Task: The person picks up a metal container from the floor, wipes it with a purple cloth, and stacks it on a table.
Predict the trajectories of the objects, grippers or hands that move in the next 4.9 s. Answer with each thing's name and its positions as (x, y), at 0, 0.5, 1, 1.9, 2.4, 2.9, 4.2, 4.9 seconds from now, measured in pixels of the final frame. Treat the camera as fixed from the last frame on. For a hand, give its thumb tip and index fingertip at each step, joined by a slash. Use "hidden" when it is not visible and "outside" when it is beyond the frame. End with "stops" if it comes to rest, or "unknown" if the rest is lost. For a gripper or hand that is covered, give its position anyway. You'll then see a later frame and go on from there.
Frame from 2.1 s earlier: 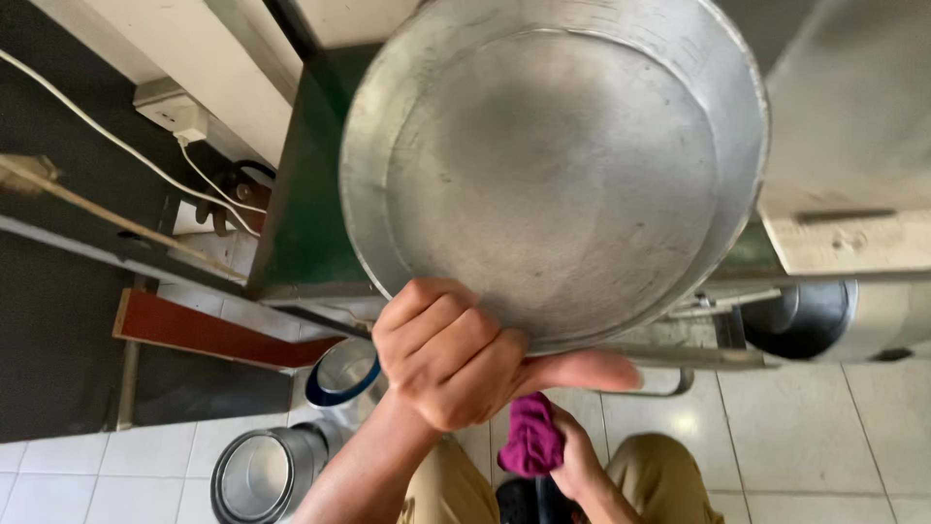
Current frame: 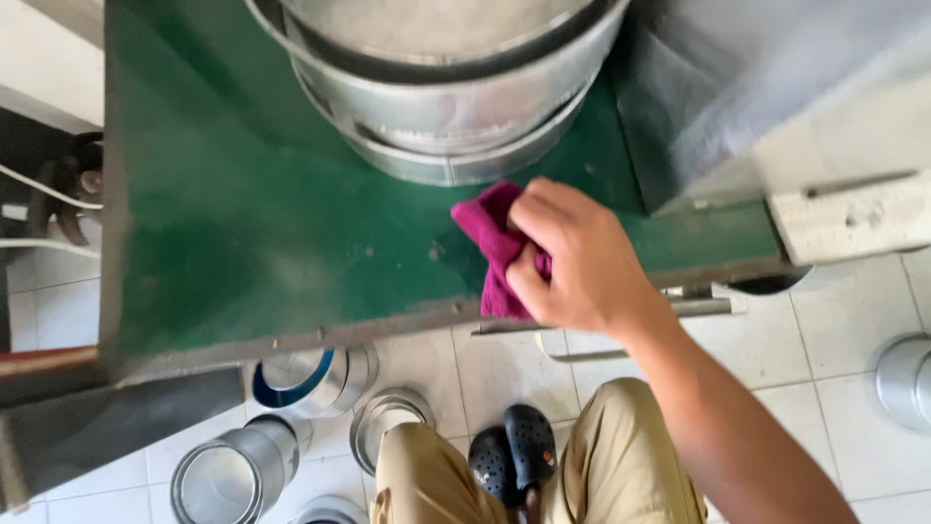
purple cloth: (498, 245) (493, 332) (497, 493) (466, 442) (456, 447) (454, 443) (506, 444) (514, 460)
medium round aluminium pan: (393, 425) (393, 425) (393, 425) (393, 425) (393, 425) (396, 441) (431, 423) (427, 450)
small round aluminium pan: (393, 434) (393, 434) (393, 434) (393, 434) (393, 434) (399, 447) (378, 449) (377, 464)
right hand: (524, 257)/(535, 260) (518, 351)/(523, 355) (521, 502)/(534, 508) (453, 431)/(473, 433) (437, 429)/(439, 423) (424, 418)/(430, 412) (486, 418)/(504, 412) (493, 432)/(506, 429)

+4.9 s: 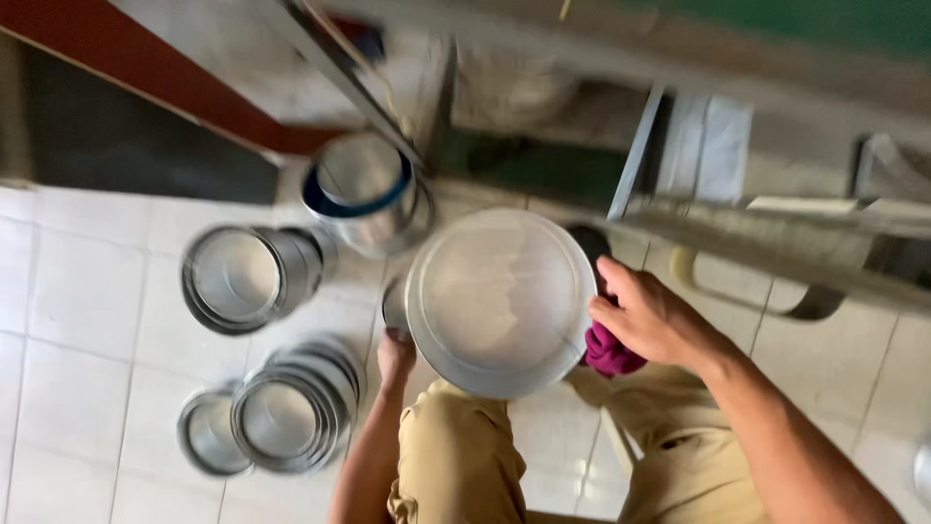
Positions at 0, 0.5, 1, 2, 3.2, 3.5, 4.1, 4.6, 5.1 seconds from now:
purple cloth: (611, 349) outside outside (663, 440) (742, 471) (674, 453) outside outside (674, 507)
medium round aluminium pan: (502, 301) (694, 461) (823, 377) (807, 491) outside outside outside outside (717, 443)
small round aluminium pan: (397, 306) hidden hidden hidden outside hidden hidden hidden hidden
left hand: (410, 332)/(401, 336) (510, 494)/(506, 371) (689, 481)/(616, 317) (630, 514)/(592, 396) outside/(633, 429) outside/(659, 450) outside/(654, 453) outside/(673, 418) (566, 479)/(523, 374)
right hand: (595, 309)/(612, 313) (787, 485)/(781, 467) outside (620, 513)/(608, 479) outside (678, 512)/(625, 477) outside outside outside

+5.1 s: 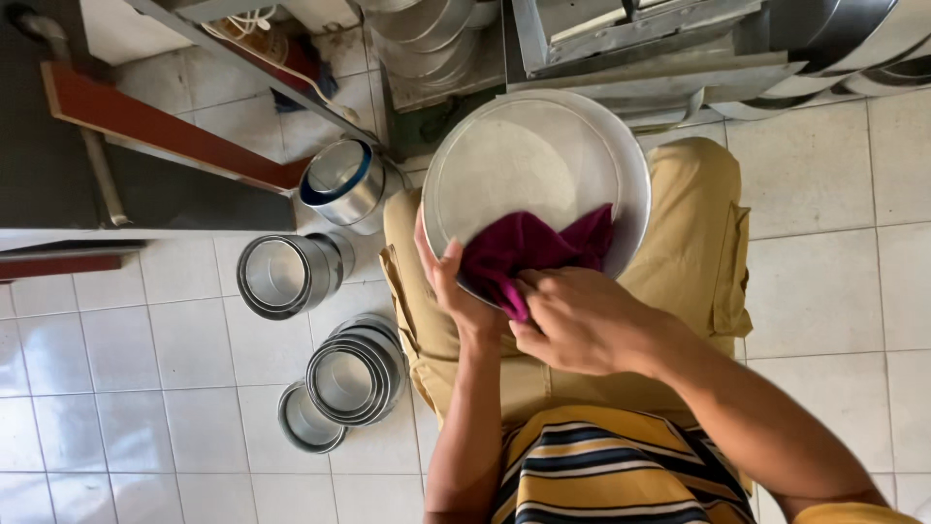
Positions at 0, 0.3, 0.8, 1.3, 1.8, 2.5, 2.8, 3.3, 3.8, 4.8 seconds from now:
purple cloth: (529, 253) (532, 200) (564, 185) (543, 190) (531, 197) (524, 281) (536, 204) (518, 218) (536, 189) (549, 202)
medium round aluminium pan: (535, 201) (605, 227) (626, 235) (611, 225) (599, 218) (549, 236) (601, 238) (541, 170) (603, 215) (626, 218)
left hand: (451, 252)/(417, 209) (500, 269)/(487, 211) (509, 268)/(506, 212) (485, 267)/(484, 206) (484, 261)/(481, 206) (439, 252)/(446, 195) (491, 264)/(489, 201) (514, 233)/(434, 207) (502, 264)/(473, 199) (527, 233)/(509, 163)
right hand: (511, 332)/(531, 333) (565, 178)/(499, 192) (505, 287)/(493, 306) (567, 186)/(551, 249) (504, 270)/(529, 312) (530, 373)/(591, 381) (494, 316)/(473, 262) (520, 296)/(530, 302) (510, 233)/(471, 256) (521, 350)/(528, 328)

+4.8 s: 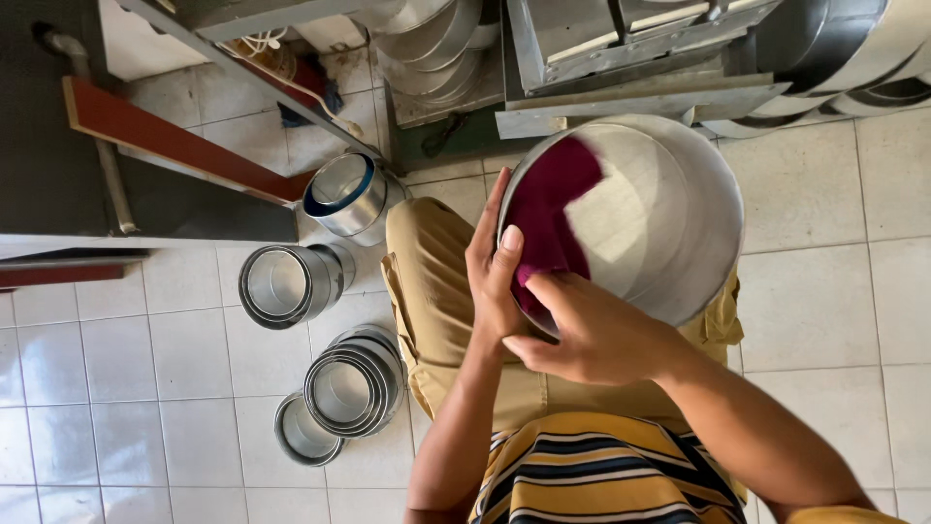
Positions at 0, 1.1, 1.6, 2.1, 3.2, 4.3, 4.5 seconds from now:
purple cloth: (545, 211) (560, 219) (573, 228) (535, 265) (544, 198) (523, 202) (509, 235)
medium round aluminium pan: (618, 226) (610, 249) (613, 266) (586, 234) (597, 240) (592, 229) (575, 226)
left hand: (524, 238)/(507, 174) (545, 291)/(510, 221) (534, 295)/(511, 223) (486, 263)/(479, 210) (514, 282)/(487, 219) (504, 268)/(481, 213) (486, 262)/(471, 210)
right hand: (518, 353)/(525, 333) (643, 203)/(597, 253) (545, 268)/(541, 281) (552, 338)/(581, 361) (523, 280)/(499, 252) (514, 260)/(517, 262) (520, 289)/(514, 295)

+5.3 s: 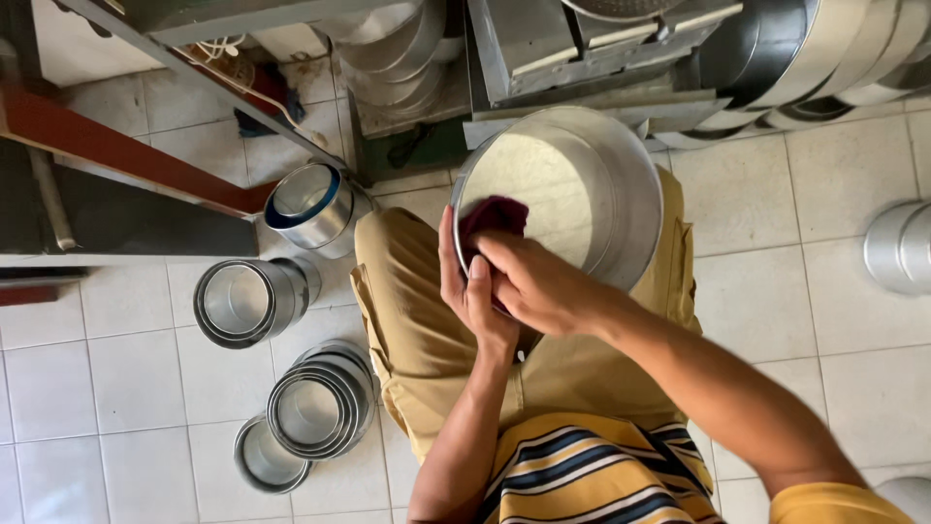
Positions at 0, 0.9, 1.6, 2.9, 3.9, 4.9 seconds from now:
purple cloth: (495, 226) (506, 286) (492, 279) (533, 193) (493, 218) (496, 262)
medium round aluminium pan: (557, 213) (556, 235) (569, 234) (513, 210) (549, 214) (552, 226)
left hand: (474, 270)/(441, 220) (465, 278)/(446, 215) (471, 272)/(458, 205) (464, 263)/(409, 199) (465, 246)/(441, 211) (470, 268)/(430, 212)
right hand: (503, 283)/(461, 263) (530, 327)/(521, 352) (488, 413)/(464, 320) (554, 241)/(545, 218) (491, 286)/(467, 283) (513, 293)/(495, 289)

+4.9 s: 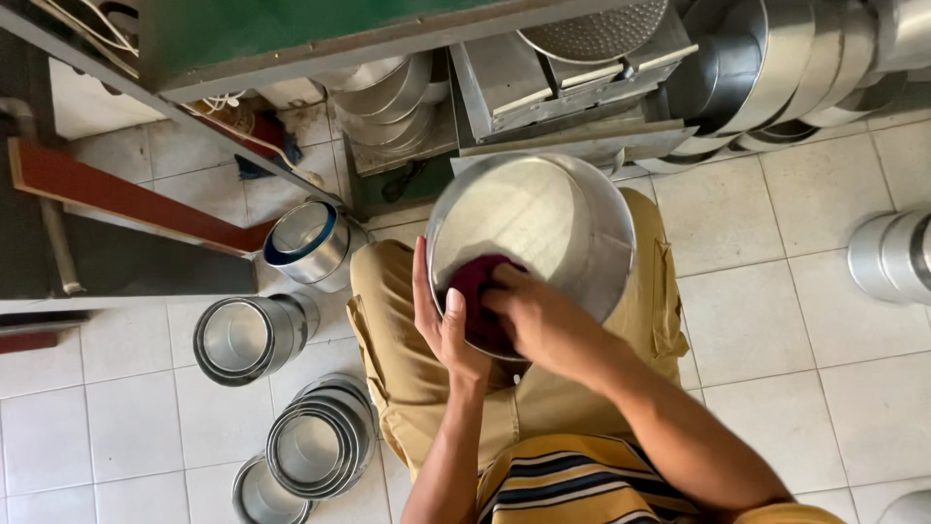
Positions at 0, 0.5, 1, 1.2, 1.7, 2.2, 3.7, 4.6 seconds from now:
purple cloth: (483, 291) (455, 293) (492, 322) (478, 279) (569, 209) (542, 235) (570, 226) (555, 242)
medium round aluminium pan: (531, 255) (515, 243) (538, 248) (557, 261) (528, 243) (504, 243) (483, 250) (488, 238)
left hand: (456, 298)/(417, 247) (433, 297)/(399, 245) (462, 289)/(424, 230) (470, 302)/(442, 245) (465, 287)/(420, 239) (432, 280)/(404, 240) (454, 284)/(478, 342) (450, 253)/(470, 295)
right hand: (501, 320)/(483, 318) (464, 344)/(457, 338) (478, 403)/(468, 344) (504, 303)/(471, 284) (572, 242)/(550, 227) (568, 286)/(570, 278) (586, 253)/(553, 202) (538, 265)/(557, 273)

